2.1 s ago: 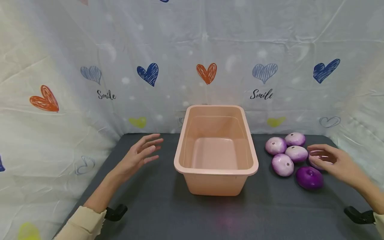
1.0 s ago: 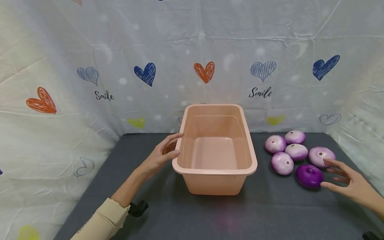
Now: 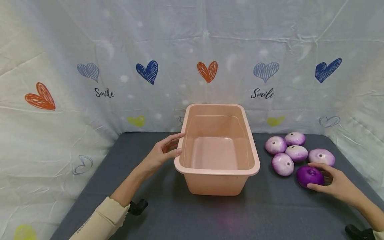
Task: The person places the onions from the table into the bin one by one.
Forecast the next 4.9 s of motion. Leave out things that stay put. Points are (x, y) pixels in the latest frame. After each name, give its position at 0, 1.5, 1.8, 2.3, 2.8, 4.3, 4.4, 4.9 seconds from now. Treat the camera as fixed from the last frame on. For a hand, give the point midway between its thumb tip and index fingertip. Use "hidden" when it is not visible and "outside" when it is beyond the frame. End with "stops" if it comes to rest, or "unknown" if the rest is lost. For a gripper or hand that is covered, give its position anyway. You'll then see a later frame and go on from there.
dark purple onion: (310, 177) (290, 142) (279, 134) (257, 128) (240, 136) (225, 163) stops
right hand: (293, 172) (276, 139) (265, 131) (243, 127) (231, 127) (277, 156) (276, 156) (272, 160)

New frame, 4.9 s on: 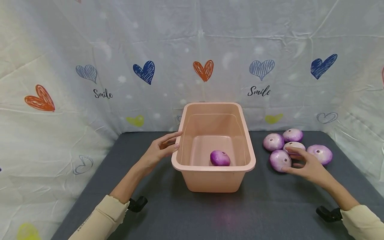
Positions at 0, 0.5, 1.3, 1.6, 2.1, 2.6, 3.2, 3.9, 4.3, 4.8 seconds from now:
purple and white onion: (280, 161) (278, 161) (273, 162) (273, 162) (273, 161) (278, 147) (277, 131) (258, 121) (243, 121) (222, 146)
right hand: (270, 157) (265, 159) (260, 159) (259, 159) (257, 157) (263, 144) (263, 128) (245, 118) (230, 119) (229, 121)

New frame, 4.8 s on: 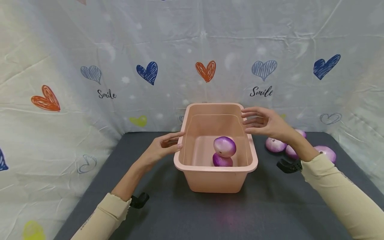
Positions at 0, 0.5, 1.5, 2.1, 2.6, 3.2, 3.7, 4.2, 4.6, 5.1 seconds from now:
right hand: (231, 121) (247, 128) (279, 137) (297, 143) (312, 150) (317, 151) (313, 151) (306, 153) (305, 153) (310, 150)

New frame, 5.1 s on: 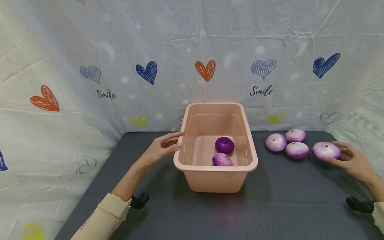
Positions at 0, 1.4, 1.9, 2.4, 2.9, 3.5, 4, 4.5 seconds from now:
large purple and white onion: (326, 151) (297, 133) (285, 126) (275, 123) (265, 120) (252, 119) (227, 153) hidden
right hand: (310, 149) (285, 131) (274, 124) (264, 122) (255, 118) (242, 118) (241, 120) (255, 125)

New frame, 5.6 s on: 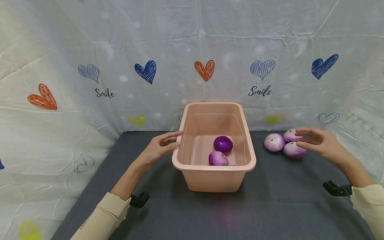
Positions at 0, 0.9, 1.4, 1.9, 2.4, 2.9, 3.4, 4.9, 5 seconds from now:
purple and white onion: (295, 150) (295, 150) (294, 151) (294, 152) (294, 152) (296, 150) (298, 145) (277, 127) (276, 126)
right hand: (282, 137) (284, 145) (280, 147) (280, 147) (281, 148) (284, 146) (286, 142) (267, 125) (266, 124)

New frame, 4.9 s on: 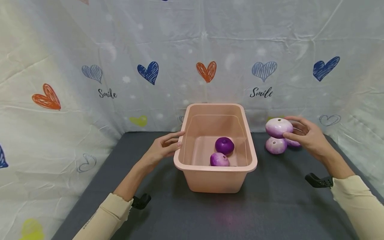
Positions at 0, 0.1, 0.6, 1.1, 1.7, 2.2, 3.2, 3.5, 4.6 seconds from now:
purple and white onion: (279, 128) (278, 127) (268, 123) (254, 120) (241, 121) (223, 159) stops
right hand: (269, 126) (268, 125) (258, 121) (245, 119) (232, 120) (239, 121) (268, 135) (273, 139) (264, 142)

